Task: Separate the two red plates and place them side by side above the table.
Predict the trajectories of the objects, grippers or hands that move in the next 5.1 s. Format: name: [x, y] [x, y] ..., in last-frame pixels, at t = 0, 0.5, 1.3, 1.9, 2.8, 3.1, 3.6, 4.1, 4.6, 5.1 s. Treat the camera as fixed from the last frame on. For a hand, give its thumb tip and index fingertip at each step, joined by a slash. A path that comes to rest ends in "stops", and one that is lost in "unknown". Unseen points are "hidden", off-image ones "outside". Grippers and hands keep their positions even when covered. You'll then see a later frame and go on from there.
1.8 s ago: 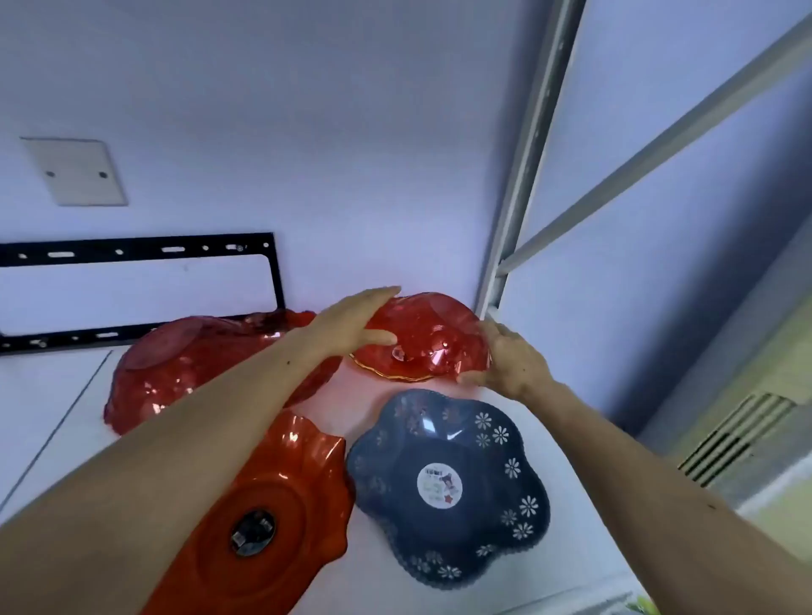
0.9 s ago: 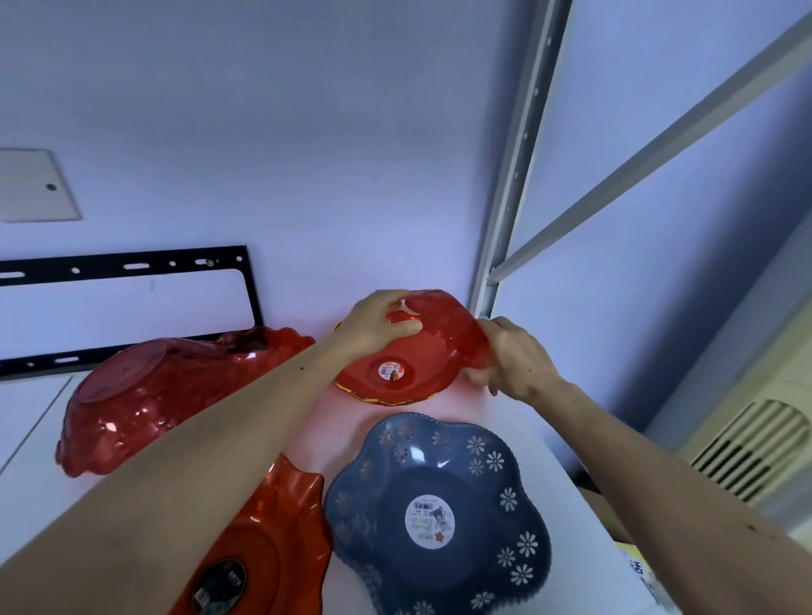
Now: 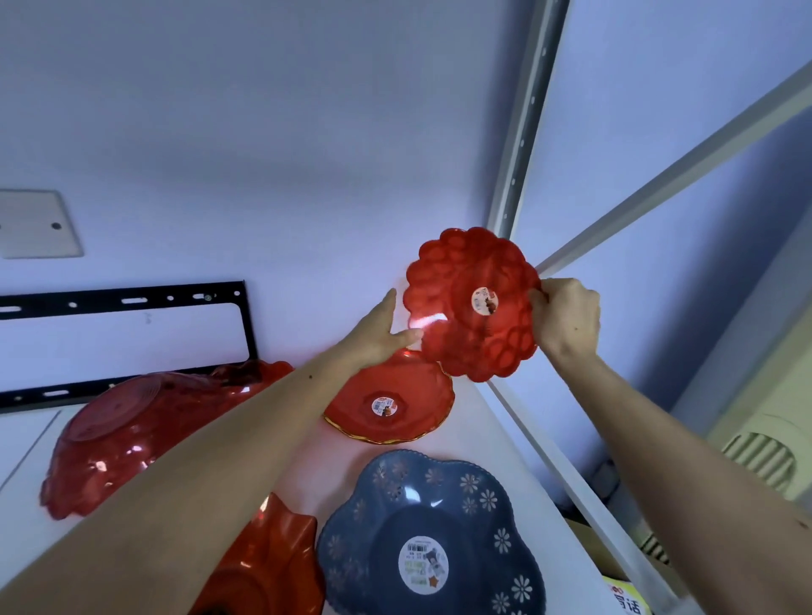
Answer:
red scalloped translucent plate: [472, 303] [374, 354] [374, 392] [302, 409] [302, 409] [302, 409] [302, 409] [302, 409] [323, 409] [365, 404]
red gold-rimmed plate: [388, 399] [388, 399] [388, 399] [388, 399] [388, 399] [388, 399] [388, 399] [388, 399] [376, 411] [386, 407]
red scalloped translucent plate: [124, 431] [124, 431] [124, 431] [120, 439] [81, 351] [148, 358] [228, 408] [225, 416] stops
red shallow translucent plate: [245, 387] [245, 387] [245, 387] [245, 387] [245, 387] [245, 387] [245, 387] [245, 387] [249, 438] [246, 437]
left hand: [423, 330]/[393, 289] [318, 363]/[308, 349] [297, 374]/[287, 346] [107, 438]/[111, 406] [42, 306]/[49, 274] [74, 282]/[87, 280] [175, 438]/[161, 425] [159, 442]/[152, 438] [176, 429]/[168, 429] [172, 455]/[177, 449]
right hand: [545, 296]/[540, 317] [446, 349]/[447, 354] [406, 349]/[413, 343] [187, 414]/[202, 423] [171, 342]/[167, 335] [228, 334]/[226, 355] [293, 430]/[309, 405] [296, 418]/[314, 417] [397, 393]/[420, 394] [428, 418]/[429, 421]

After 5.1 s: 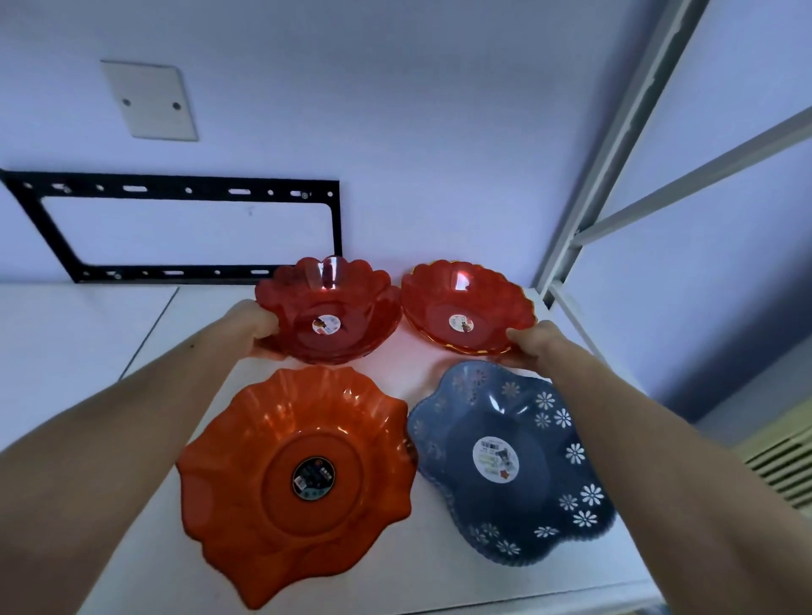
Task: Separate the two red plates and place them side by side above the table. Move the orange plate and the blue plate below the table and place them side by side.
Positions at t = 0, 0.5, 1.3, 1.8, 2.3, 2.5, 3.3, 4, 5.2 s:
red scalloped translucent plate: [466, 306] [470, 301] [248, 275] outside outside outside outside outside outside
red gold-rimmed plate: [463, 322] [467, 318] [280, 290] [50, 332] outside outside outside outside hidden
red scalloped translucent plate: [325, 308] [317, 303] [50, 312] outside outside outside outside outside outside
red shallow translucent plate: [337, 328] [327, 328] [61, 342] outside outside outside outside outside hidden
left hand: [275, 334]/[280, 330] [263, 328]/[258, 318] outside outside outside outside outside outside [267, 404]/[263, 399]
right hand: [508, 336]/[507, 340] [520, 334]/[517, 332] [337, 296]/[341, 292] [110, 339]/[128, 332] outside outside outside outside [509, 551]/[514, 538]

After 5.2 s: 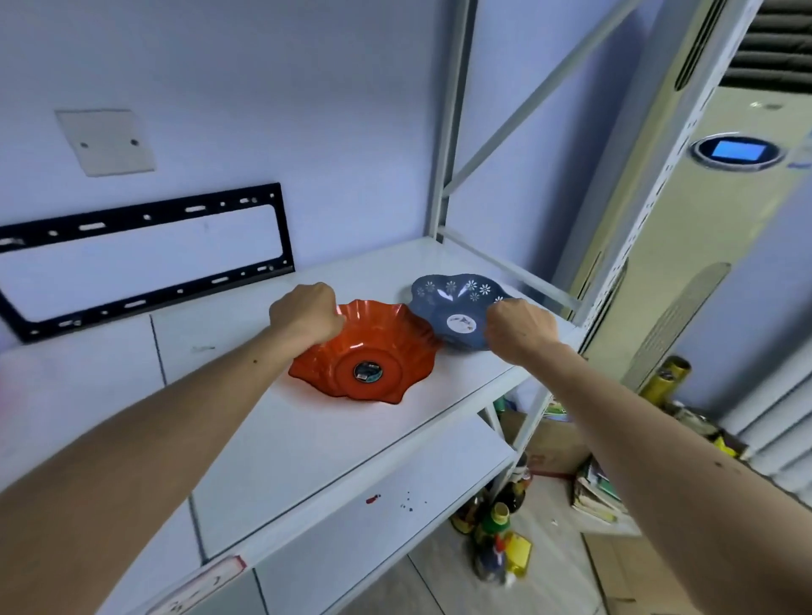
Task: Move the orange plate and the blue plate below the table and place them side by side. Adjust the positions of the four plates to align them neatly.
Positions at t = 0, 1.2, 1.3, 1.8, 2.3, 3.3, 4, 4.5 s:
orange wavy-edged plate: [367, 353] [357, 354] [349, 356] [191, 437] outside outside outside outside
blue flower-patterned plate: [459, 309] [475, 313] [472, 313] [362, 320] [44, 439] outside outside outside
left hand: [336, 317]/[326, 321] [356, 373]/[335, 379] [339, 386]/[321, 387] [143, 509]/[121, 516] outside unknown
right hand: [498, 324]/[497, 324] [503, 346]/[493, 343] [502, 344]/[491, 341] [414, 352]/[396, 349] [142, 475]/[117, 473] outside outside outside

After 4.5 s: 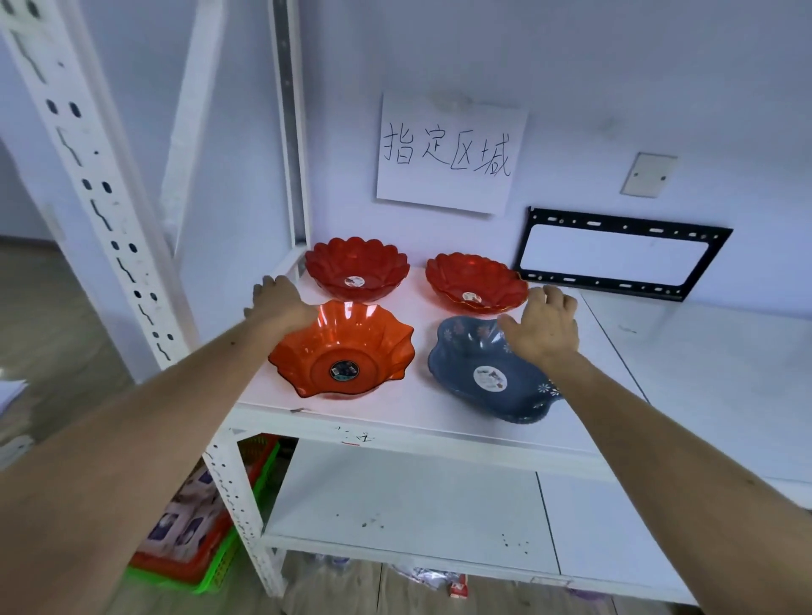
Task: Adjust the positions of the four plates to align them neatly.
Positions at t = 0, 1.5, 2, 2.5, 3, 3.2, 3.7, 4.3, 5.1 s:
left hand: [319, 309]/[277, 283] [316, 266]/[309, 261] [328, 243]/[315, 240] [432, 265]/[422, 275] [436, 284]/[437, 288] [436, 282]/[439, 286] [439, 277]/[439, 286] [453, 305]/[442, 309] [438, 329]/[433, 320]
right hand: [505, 314]/[534, 294] [409, 279]/[402, 283] [419, 260]/[418, 274] [515, 282]/[527, 288] [526, 294]/[525, 295] [527, 295]/[525, 293] [522, 288]/[523, 293] [544, 318]/[553, 336] [560, 367]/[558, 370]

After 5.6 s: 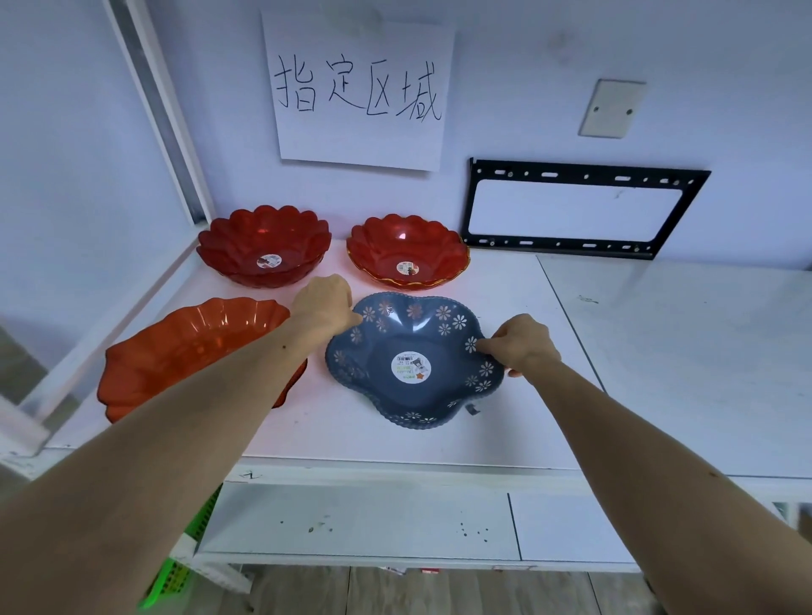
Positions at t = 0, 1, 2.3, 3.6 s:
orange wavy-edged plate: [199, 358] [199, 358] [193, 338] [206, 341]
left hand: [360, 315]/[346, 310] [259, 306]/[254, 297] [149, 317]/[137, 318] [170, 323]/[149, 313]
right hand: [478, 343]/[489, 354] [403, 300]/[418, 309] [293, 309]/[313, 306] [300, 319]/[318, 317]

